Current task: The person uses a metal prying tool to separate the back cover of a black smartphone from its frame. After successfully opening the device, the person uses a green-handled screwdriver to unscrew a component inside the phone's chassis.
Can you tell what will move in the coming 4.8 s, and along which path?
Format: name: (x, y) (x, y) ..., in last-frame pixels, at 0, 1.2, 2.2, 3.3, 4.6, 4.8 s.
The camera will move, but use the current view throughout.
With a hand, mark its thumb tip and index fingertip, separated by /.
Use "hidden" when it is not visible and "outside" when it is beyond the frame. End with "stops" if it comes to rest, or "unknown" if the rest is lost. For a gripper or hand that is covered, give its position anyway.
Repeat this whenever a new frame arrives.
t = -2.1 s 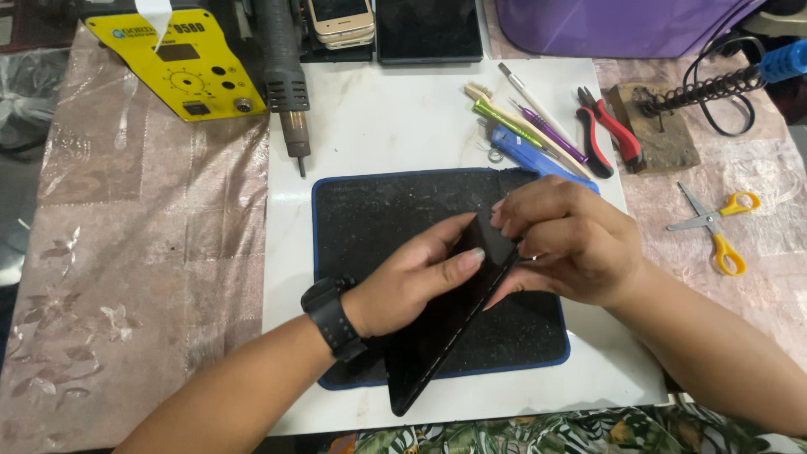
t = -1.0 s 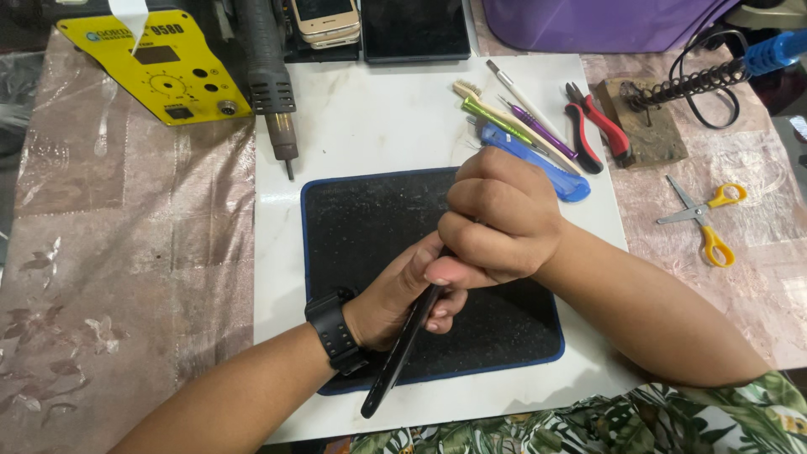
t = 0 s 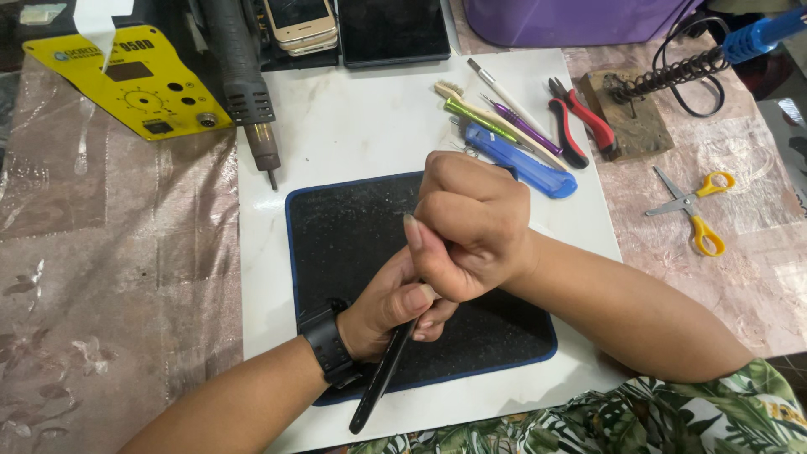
black smartphone body: (401, 334) (412, 330) (441, 286) (432, 297) (453, 308) (452, 303)
black phone back cover: (405, 337) (417, 332) (446, 290) (436, 301) (455, 313) (456, 308)
left hand: (422, 288)/(463, 260) (413, 287)/(458, 232) (404, 315)/(468, 229) (312, 334)/(263, 216) (294, 417)/(204, 150) (421, 387)/(390, 135)
right hand: (415, 225)/(430, 231) (422, 241)/(439, 215) (452, 346)/(469, 252) (413, 368)/(458, 268) (433, 380)/(471, 279) (453, 372)/(482, 266)

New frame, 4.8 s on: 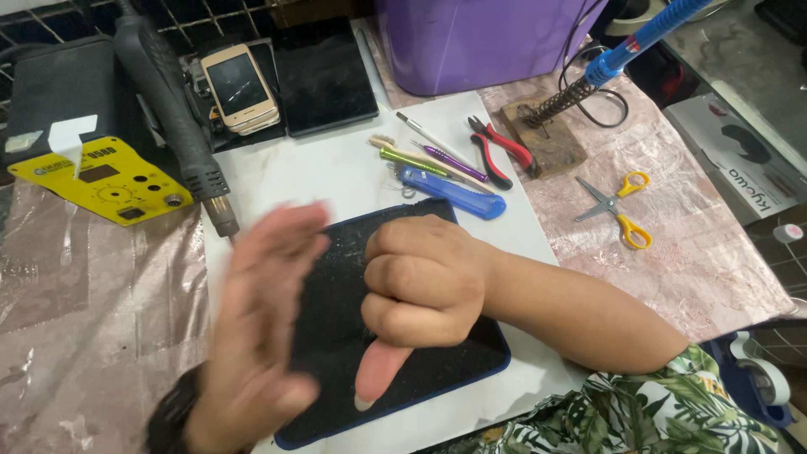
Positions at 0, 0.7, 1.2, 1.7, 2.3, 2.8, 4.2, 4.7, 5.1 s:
black smartphone body: (357, 337) (360, 323) (357, 329) (363, 318) (357, 317) (361, 294) (327, 301) (342, 301) (335, 313)
black phone back cover: (361, 340) (366, 326) (362, 332) (369, 321) (363, 320) (374, 301) (333, 303) (349, 302) (343, 315)
left hand: (288, 406)/(284, 208) (334, 345)/(411, 252) (337, 356)/(397, 272) (346, 363)/(388, 257) (335, 356)/(384, 253) (326, 353)/(370, 233) (307, 332)/(353, 232) (317, 319)/(365, 239) (305, 312)/(364, 243)
right hand: (367, 397)/(375, 301) (369, 361)/(374, 272) (350, 278)/(367, 260) (363, 249)/(377, 251) (362, 273)/(376, 242) (374, 205)/(382, 227) (350, 324)/(329, 271) (356, 328)/(338, 276) (352, 330)/(337, 276)

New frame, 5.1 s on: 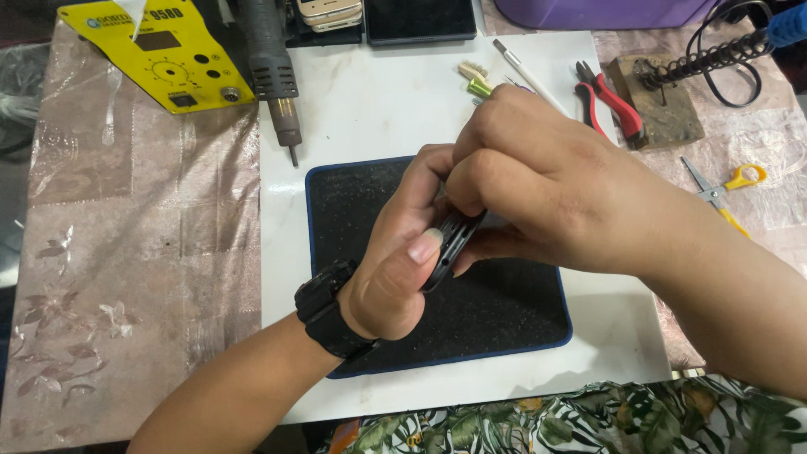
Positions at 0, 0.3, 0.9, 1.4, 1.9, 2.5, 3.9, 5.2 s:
black smartphone body: (449, 246) (453, 242) (433, 240) (450, 266) (442, 264) (393, 253) (404, 203) (464, 228)
black phone back cover: (458, 250) (463, 247) (444, 251) (459, 275) (454, 274) (424, 263) (430, 225) (497, 236)
left hand: (433, 238)/(479, 174) (428, 253)/(475, 175) (405, 255)/(468, 192) (436, 275)/(490, 219) (424, 271)/(491, 213) (379, 265)/(445, 215) (369, 220)/(410, 137) (478, 315)/(460, 159)
right hand: (459, 269)/(470, 204) (459, 270)/(475, 199) (466, 257)/(488, 205) (478, 278)/(507, 229) (479, 276)/(505, 233) (474, 275)/(495, 232) (456, 294)/(428, 221) (492, 304)/(496, 242)

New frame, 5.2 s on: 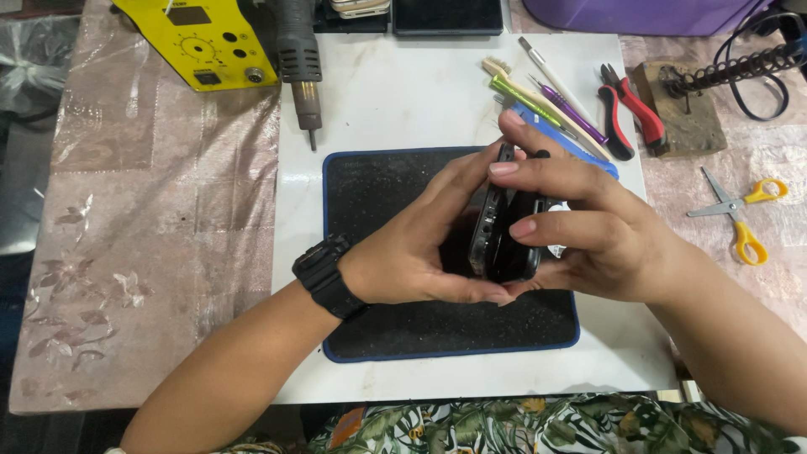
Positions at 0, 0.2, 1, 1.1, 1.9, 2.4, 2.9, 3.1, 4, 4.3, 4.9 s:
black smartphone body: (489, 217) (497, 208) (494, 197) (489, 195) (450, 197) (443, 194) (437, 188) (436, 187) (441, 177) (437, 199) (428, 212)
black phone back cover: (522, 227) (532, 219) (541, 217) (542, 214) (547, 217) (566, 206) (559, 207) (554, 210) (570, 206) (598, 171) (675, 124)
left hand: (496, 306)/(490, 148) (496, 296)/(493, 150) (494, 282)/(496, 150) (492, 281)/(494, 151) (469, 255)/(468, 132) (460, 242)/(457, 125) (479, 269)/(454, 117) (479, 260)/(450, 118) (456, 232)/(452, 176) (414, 241)/(436, 171) (398, 203)/(438, 165)
right hand: (511, 295)/(525, 230) (517, 291)/(543, 215) (519, 285)/(569, 207) (520, 285)/(567, 207) (523, 280)/(582, 208) (533, 267)/(611, 174) (529, 270)/(603, 179) (527, 271)/(599, 183) (525, 270)/(610, 185) (573, 221)/(664, 124) (727, 115)/outside

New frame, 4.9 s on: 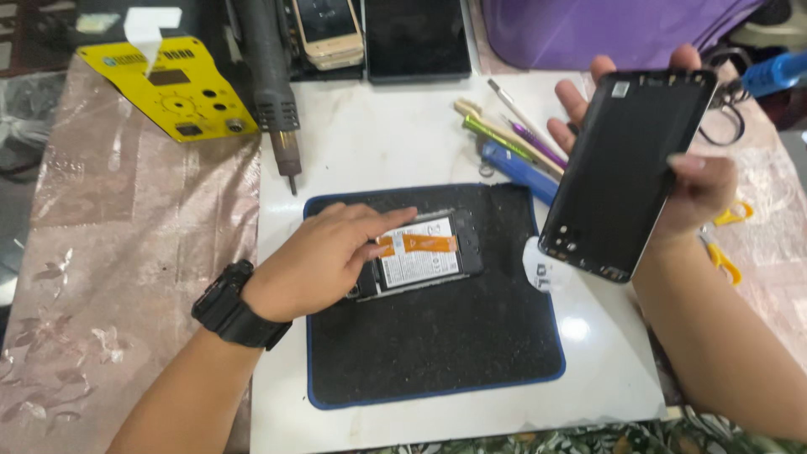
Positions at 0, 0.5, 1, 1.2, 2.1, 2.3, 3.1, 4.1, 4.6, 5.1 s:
black phone back cover: (624, 174) (633, 174) (630, 171) (620, 169) (471, 153) (437, 138) (383, 165) stops
left hand: (376, 250)/(413, 211) (392, 254)/(424, 216) (396, 253)/(430, 225) (394, 254)/(430, 227) (408, 271)/(437, 249) (425, 288)/(438, 248) (428, 307)/(440, 247) (428, 306)/(441, 247) (426, 307)/(436, 250) (426, 309)/(436, 253)
right hand: (673, 161)/(689, 54) (693, 158)/(675, 54) (681, 150)/(639, 77) (707, 129)/(620, 107) (488, 191)/(548, 117) (447, 184)/(502, 111) (621, 160)/(626, 152) (591, 174)/(582, 160) (517, 160)/(509, 144) (541, 161)/(538, 138)

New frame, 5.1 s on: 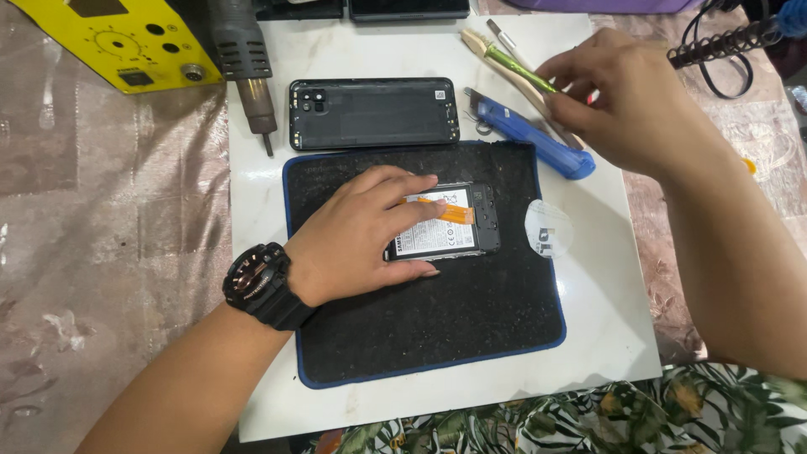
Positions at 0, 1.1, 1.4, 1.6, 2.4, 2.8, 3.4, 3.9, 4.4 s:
green-handled screwdriver: (530, 76) (541, 137) (533, 136) (524, 141) (522, 153) (517, 164) (499, 163) (515, 154) (509, 149)
right hand: (553, 104)/(550, 78) (517, 176)/(580, 101) (514, 176)/(574, 102) (506, 179)/(551, 105) (501, 188)/(543, 126) (501, 193)/(540, 140) (497, 187)/(523, 140) (512, 165)/(542, 143) (515, 151)/(515, 121)

